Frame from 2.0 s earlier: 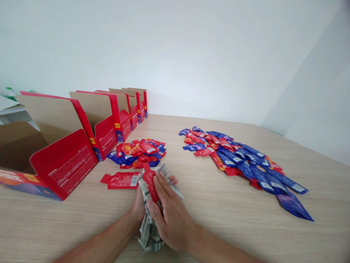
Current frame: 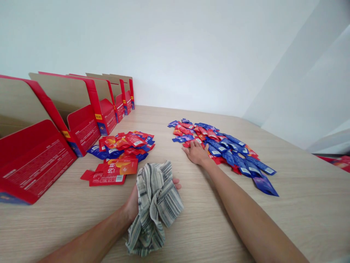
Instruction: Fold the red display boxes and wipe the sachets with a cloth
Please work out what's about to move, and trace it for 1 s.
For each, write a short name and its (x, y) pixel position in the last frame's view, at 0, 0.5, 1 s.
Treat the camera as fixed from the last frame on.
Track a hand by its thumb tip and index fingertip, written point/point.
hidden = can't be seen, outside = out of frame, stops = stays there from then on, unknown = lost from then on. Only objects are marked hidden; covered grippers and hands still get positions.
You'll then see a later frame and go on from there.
right hand: (184, 146)/(190, 143) (178, 147)/(192, 137) (180, 153)/(182, 154)

